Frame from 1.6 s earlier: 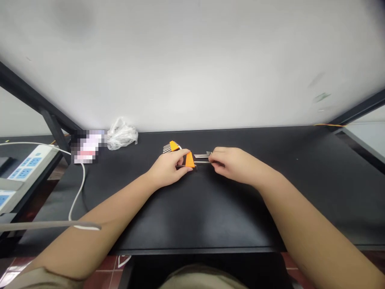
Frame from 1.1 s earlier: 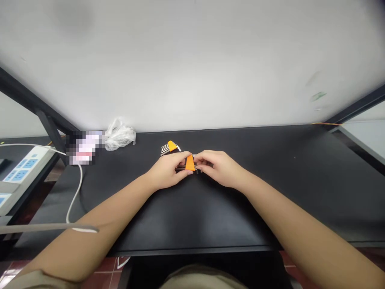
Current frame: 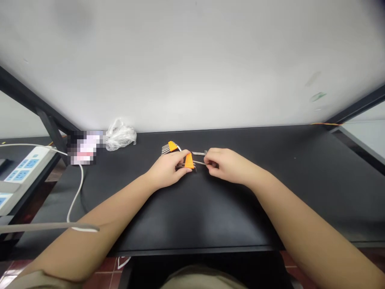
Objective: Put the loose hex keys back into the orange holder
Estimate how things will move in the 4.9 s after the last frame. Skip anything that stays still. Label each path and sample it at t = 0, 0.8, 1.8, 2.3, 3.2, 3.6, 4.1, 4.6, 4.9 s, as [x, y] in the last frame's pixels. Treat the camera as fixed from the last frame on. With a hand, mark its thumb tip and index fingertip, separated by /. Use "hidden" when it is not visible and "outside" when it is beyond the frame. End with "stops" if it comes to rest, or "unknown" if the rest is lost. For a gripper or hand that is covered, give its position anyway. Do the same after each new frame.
thin silver hex key: hidden hidden hidden hidden [200, 153] [200, 154] [204, 160] [200, 162] [200, 161]
right hand: [212, 167]/[213, 169] [204, 167]/[198, 167] [212, 164]/[213, 166] [212, 168]/[212, 171] [211, 155]/[205, 154] [211, 156]/[205, 156] [214, 164]/[214, 166] [212, 166]/[213, 170] [212, 165]/[212, 169]

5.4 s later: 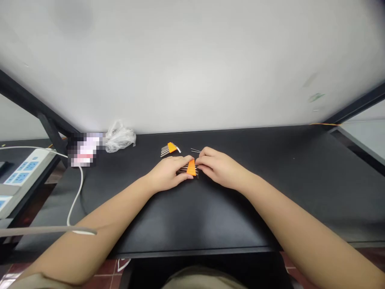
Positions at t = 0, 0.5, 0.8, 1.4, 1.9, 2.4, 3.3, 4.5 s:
orange hex key holder: [191, 169] [194, 171] [192, 168] [189, 163] [191, 165] [191, 166] [198, 172] [187, 162]
small silver hex key: [196, 152] [196, 152] [198, 153] [204, 161] [198, 163] [199, 163] [198, 164] hidden
tiny silver hex key: [196, 149] [196, 149] [196, 149] [196, 149] [196, 149] [196, 149] [196, 149] [202, 161]
left hand: [193, 177]/[196, 163] [196, 180]/[199, 168] [193, 175]/[196, 163] [189, 171]/[191, 158] [192, 174]/[193, 160] [193, 176]/[194, 160] [199, 184]/[200, 164] [187, 169]/[191, 157]
right hand: [203, 167]/[198, 169] [198, 169]/[202, 164] [203, 156]/[202, 157] [210, 163]/[211, 166] [208, 168]/[207, 170] [209, 168]/[206, 168] [196, 166]/[199, 169] [211, 166]/[212, 168]

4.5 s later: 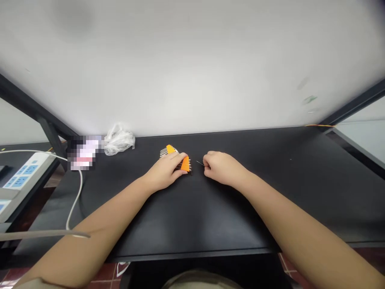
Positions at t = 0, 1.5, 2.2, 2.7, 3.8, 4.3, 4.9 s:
orange hex key holder: [185, 165] [190, 169] [197, 155] [217, 144] stops
orange hex key holder: [170, 149] [170, 149] [170, 149] [173, 154] [176, 158] [184, 162] [179, 160]
long silver hex key: hidden hidden hidden hidden hidden [189, 162] [195, 157]
left hand: [186, 171]/[189, 160] [191, 178]/[196, 164] [177, 161]/[173, 141] [175, 160]/[175, 154] [180, 165]/[179, 153] [186, 169]/[184, 157] [182, 166]/[181, 156]
right hand: [210, 168]/[210, 170] [199, 164]/[200, 164] [200, 160]/[197, 159] [215, 151]/[214, 147] [206, 164]/[203, 163] [194, 166]/[190, 164] [200, 163]/[200, 159]

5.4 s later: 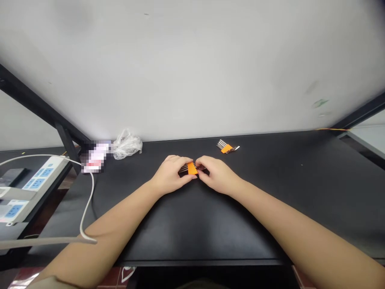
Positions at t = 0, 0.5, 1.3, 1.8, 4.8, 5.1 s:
silver hex key: [197, 168] [195, 164] [199, 160] [203, 166] [201, 171] [201, 171]
left hand: [195, 178]/[193, 163] [193, 175]/[192, 161] [190, 171]/[190, 158] [190, 171]/[189, 158] [192, 174]/[191, 160] [193, 176]/[191, 157]
right hand: [201, 172]/[199, 170] [202, 167]/[194, 165] [210, 161]/[204, 159] [209, 171]/[205, 169] unknown

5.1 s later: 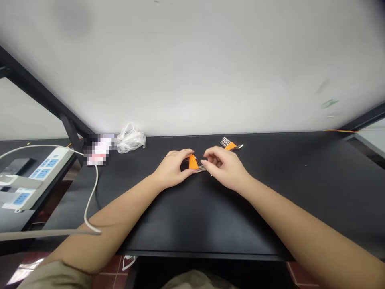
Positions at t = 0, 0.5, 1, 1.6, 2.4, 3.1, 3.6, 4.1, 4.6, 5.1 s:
large silver hex key: [200, 171] [200, 171] [200, 171] [200, 171] [200, 171] [200, 171] [200, 171] [200, 171] [201, 171] [205, 162]
long silver hex key: [203, 168] [203, 168] [203, 168] [203, 168] [203, 168] [203, 168] [203, 168] [203, 168] [202, 170] [206, 160]
silver hex key: [204, 168] [204, 168] [204, 168] [204, 168] [204, 168] [204, 168] [204, 168] [204, 168] [203, 168] [207, 159]
right hand: [203, 165]/[204, 165] [207, 165]/[202, 160] [216, 163]/[211, 163] [205, 165]/[202, 164] [216, 163]/[211, 162] [207, 163]/[204, 161] [209, 163]/[204, 159] [215, 164]/[209, 166] [208, 171]/[207, 169] [214, 162]/[213, 160]

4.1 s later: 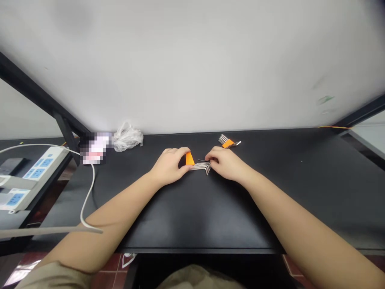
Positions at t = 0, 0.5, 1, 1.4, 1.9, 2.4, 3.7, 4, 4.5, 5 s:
large silver hex key: [199, 169] [199, 168] [203, 159] [205, 165] [201, 159] [198, 165] [187, 168] [186, 168] [186, 169] [188, 170]
long silver hex key: [200, 167] [200, 166] [204, 157] hidden hidden hidden [204, 164] [202, 164] [201, 164] [194, 167]
silver hex key: [202, 165] [201, 165] [205, 156] hidden hidden hidden hidden hidden hidden hidden
right hand: [214, 161]/[207, 163] [206, 168]/[205, 166] [213, 159]/[211, 157] [216, 165]/[215, 166] [212, 160]/[206, 163] [202, 166]/[201, 164] [215, 165]/[214, 168] [213, 163]/[212, 167] [212, 163]/[208, 167] [207, 170]/[200, 169]

